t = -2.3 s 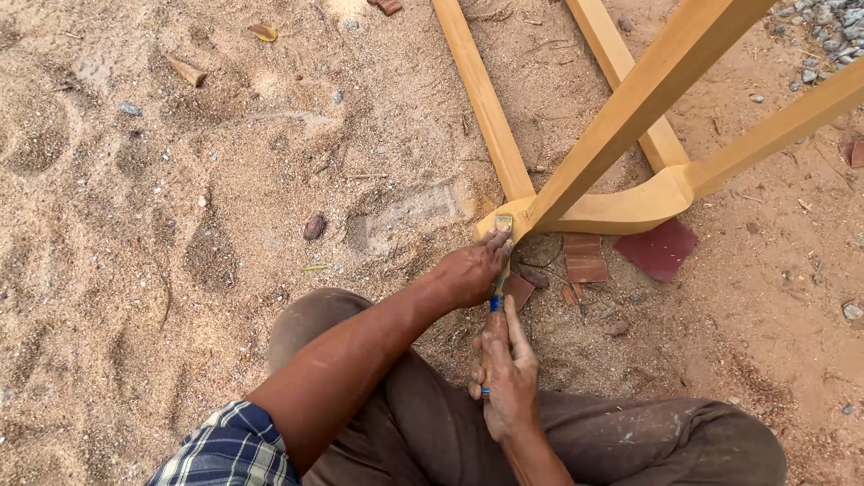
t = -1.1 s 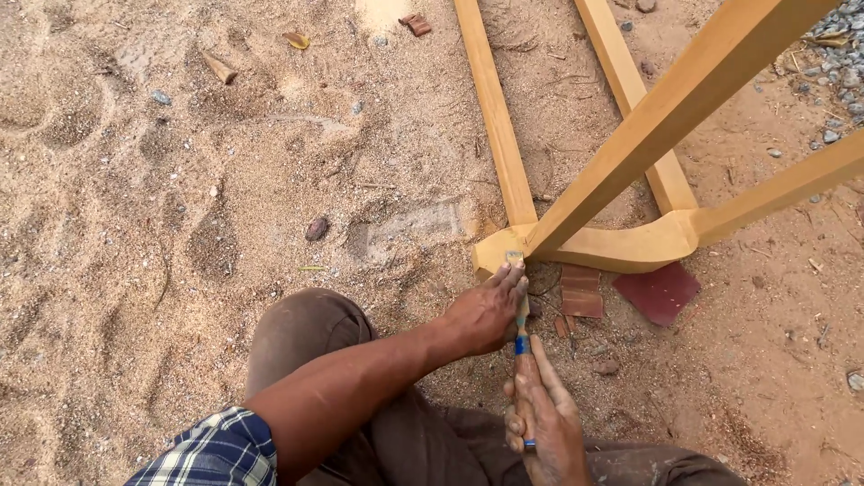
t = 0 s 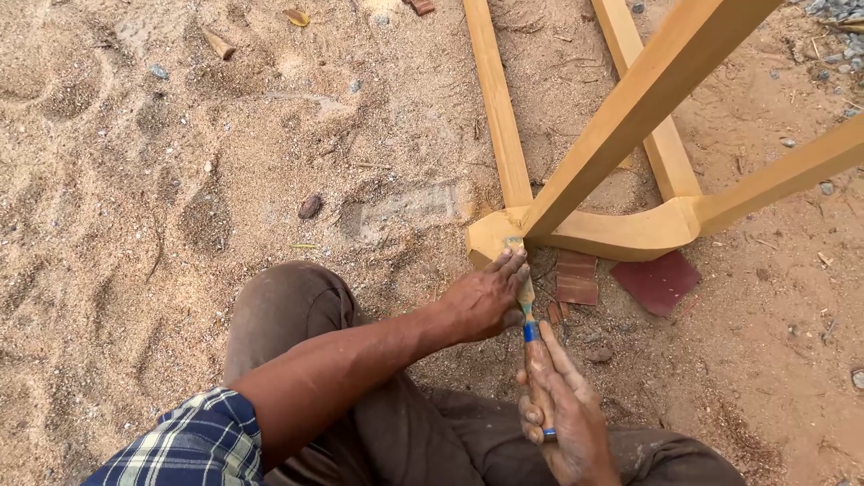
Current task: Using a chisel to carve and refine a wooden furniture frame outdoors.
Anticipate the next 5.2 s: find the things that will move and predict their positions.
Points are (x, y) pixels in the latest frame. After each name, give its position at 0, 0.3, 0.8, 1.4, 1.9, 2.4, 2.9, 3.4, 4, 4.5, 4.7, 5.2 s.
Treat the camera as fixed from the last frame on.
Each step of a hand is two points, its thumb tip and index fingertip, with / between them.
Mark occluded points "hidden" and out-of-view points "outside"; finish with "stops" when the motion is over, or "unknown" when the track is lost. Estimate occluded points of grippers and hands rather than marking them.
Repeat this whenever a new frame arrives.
wooden-handled chisel with blue bands: (531, 335) (530, 337) (538, 330) (538, 335) (525, 308) (526, 324) (513, 305) (510, 308) (505, 301) (507, 313) (509, 303) (512, 312)
left hand: (521, 319)/(521, 265) (523, 318)/(521, 263) (528, 321)/(521, 265) (526, 311)/(521, 258) (516, 297)/(513, 246) (516, 301)/(513, 248) (510, 295)/(508, 243) (505, 288)/(508, 242) (500, 289)/(506, 244) (501, 285)/(509, 245) (502, 285)/(508, 242) (505, 297)/(509, 248)
right hand: (539, 365)/(542, 331) (539, 367)/(544, 329) (554, 362)/(552, 326) (549, 360)/(551, 324) (534, 335)/(538, 304) (528, 343)/(536, 311) (515, 330)/(525, 303) (510, 329)/(522, 299) (503, 323)/(518, 296) (504, 333)/(520, 302) (505, 327)/(518, 298) (512, 338)/(523, 310)

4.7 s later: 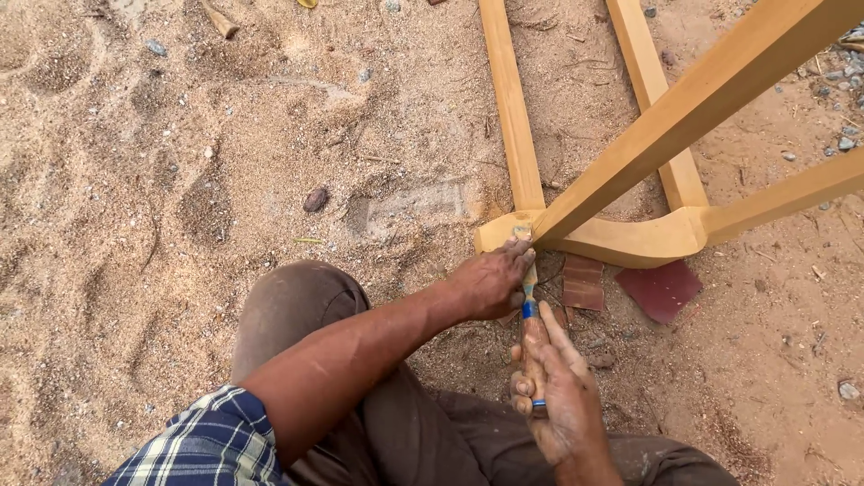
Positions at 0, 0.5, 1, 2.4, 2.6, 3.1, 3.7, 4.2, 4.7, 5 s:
wooden-handled chisel with blue bands: (529, 315) (533, 323) (534, 324) (528, 307) (526, 317) (517, 296) (522, 318) (509, 323) (510, 333) (507, 338)
left hand: (519, 294)/(525, 250) (522, 306)/(527, 257) (517, 293)/(526, 250) (511, 285)/(522, 242) (509, 288)/(520, 245) (507, 277)/(514, 237) (502, 294)/(508, 249) (495, 298)/(498, 255) (491, 308)/(494, 266) (488, 305)/(493, 263)
right hand: (533, 343)/(541, 310) (540, 354)/(546, 323) (540, 347)/(547, 316) (528, 334)/(537, 303) (527, 329)/(538, 305) (520, 321)/(531, 293) (522, 347)/(532, 315) (512, 353)/(522, 317) (514, 365)/(524, 328) (509, 364)/(521, 329)

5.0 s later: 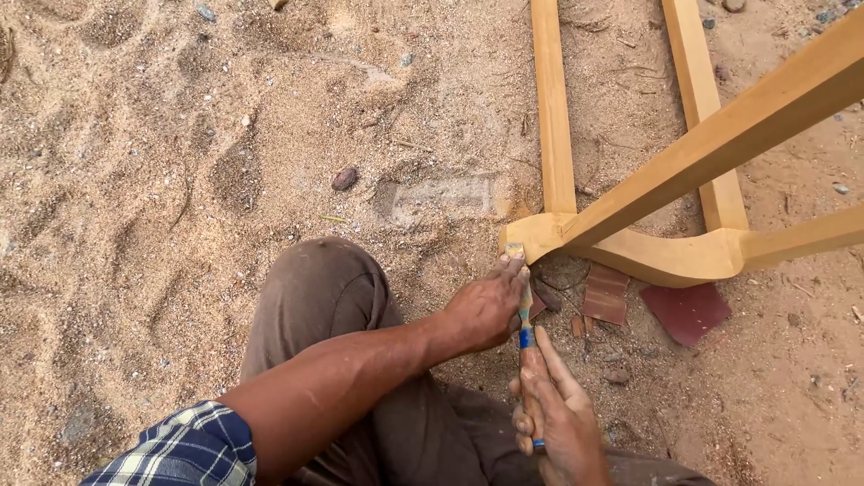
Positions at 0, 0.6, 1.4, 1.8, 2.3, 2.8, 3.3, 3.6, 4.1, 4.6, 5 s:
wooden-handled chisel with blue bands: (527, 343) (520, 337) (524, 340) (517, 327) (497, 311) (485, 302) (492, 305) (497, 302) (492, 303) (487, 286) (477, 287)
left hand: (509, 307)/(519, 267) (507, 296)/(516, 263) (508, 294)/(521, 261) (516, 276)/(520, 254) (511, 276)/(536, 255) (507, 266)/(535, 258) (503, 268)/(540, 258) (507, 267)/(541, 256) (509, 262)/(539, 251) (506, 258)/(529, 254) (499, 258)/(529, 252)
right hand: (528, 369)/(541, 336) (520, 355)/(536, 327) (524, 369)/(539, 334) (515, 357)/(533, 322) (488, 323)/(512, 300) (470, 305)/(503, 293) (475, 309)/(506, 295) (481, 306)/(510, 293) (481, 302)/(508, 289) (475, 285)/(504, 274) (465, 287)/(496, 276)

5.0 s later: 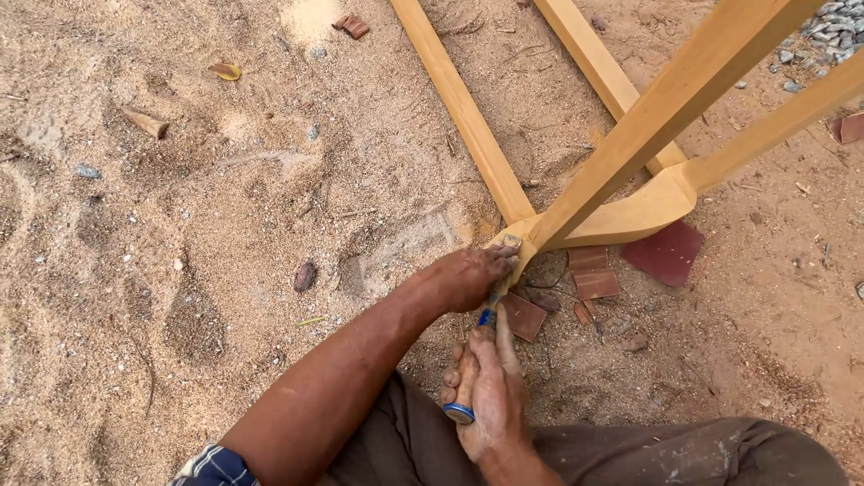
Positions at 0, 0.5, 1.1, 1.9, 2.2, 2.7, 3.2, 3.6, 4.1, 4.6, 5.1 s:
wooden-handled chisel with blue bands: (485, 321) (487, 320) (494, 319) (501, 321) (500, 320) (479, 291) (559, 395) (691, 392) (682, 363) (690, 366) (680, 371)
left hand: (488, 281)/(512, 262) (489, 277)/(513, 258) (481, 278)/(515, 253) (489, 273)/(516, 250) (490, 272)/(515, 251) (492, 260)/(523, 244) (513, 325)/(525, 310) (525, 241)/(517, 203) (612, 350)/(566, 283) (607, 338)/(565, 280) (546, 296)/(479, 272)
right hand: (479, 335)/(499, 305) (483, 332)/(504, 305) (490, 330)/(507, 301) (496, 332)/(512, 303) (499, 332)/(511, 305) (469, 298)/(493, 278) (572, 416)/(564, 377) (694, 431)/(687, 374) (699, 399)/(680, 346) (701, 402)/(688, 349) (689, 407)/(684, 352)

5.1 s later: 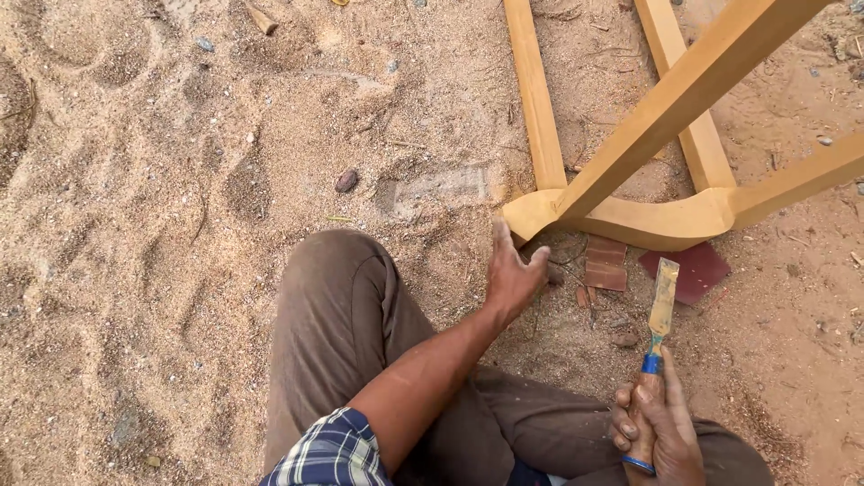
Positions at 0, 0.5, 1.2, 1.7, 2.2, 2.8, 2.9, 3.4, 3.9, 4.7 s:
wooden-handled chisel with blue bands: (652, 364) (600, 315) (576, 210) (567, 195) (553, 197) (550, 200) (548, 202) (547, 200) (544, 208) (553, 201)
left hand: (549, 254)/(495, 214) (568, 289)/(530, 248) (544, 218)/(508, 216) (546, 209)/(517, 216) (539, 211)/(511, 214) (528, 210)/(509, 216) (525, 208)/(508, 215) (524, 213)/(513, 217) (531, 221)/(514, 222) (531, 213)/(513, 216)
right hand: (646, 395)/(665, 352) (620, 362)/(615, 299) (617, 220)/(607, 200) (583, 194)/(591, 181) (559, 197)/(566, 184) (568, 200)/(571, 186) (568, 200)/(576, 188) (554, 204)/(571, 186) (533, 214)/(545, 207) (574, 205)/(583, 191)

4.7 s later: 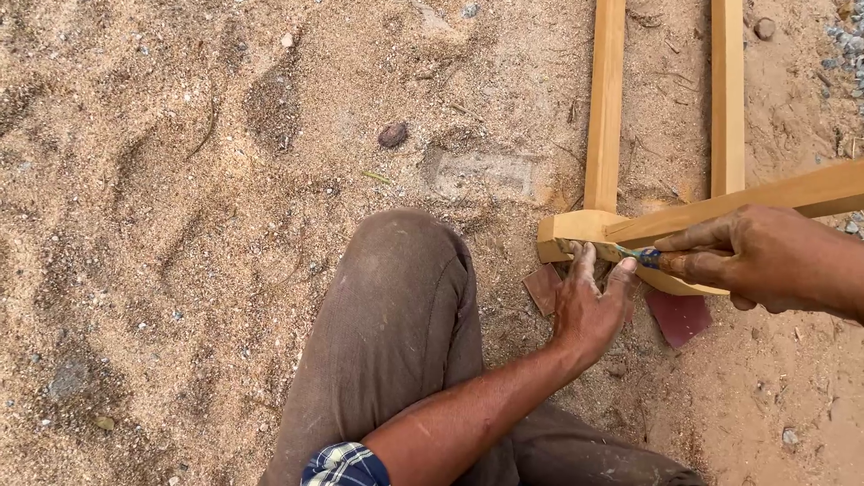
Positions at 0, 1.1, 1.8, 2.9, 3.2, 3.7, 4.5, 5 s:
wooden-handled chisel with blue bands: (647, 257) (639, 258) (617, 257) (626, 270) (643, 271) (627, 271) (617, 333) (583, 343)
left hand: (626, 263)/(582, 247) (624, 258)/(578, 242) (608, 255)/(566, 241) (617, 259)/(572, 247) (631, 262)/(584, 246) (615, 260)/(570, 247) (619, 308)/(593, 261) (587, 310)/(572, 270)
right hand: (679, 275)/(677, 259) (665, 274)/(661, 259) (649, 274)/(648, 261) (647, 283)/(647, 271) (672, 290)/(668, 273) (646, 282)/(644, 270) (609, 372)/(623, 329) (598, 365)/(596, 339)

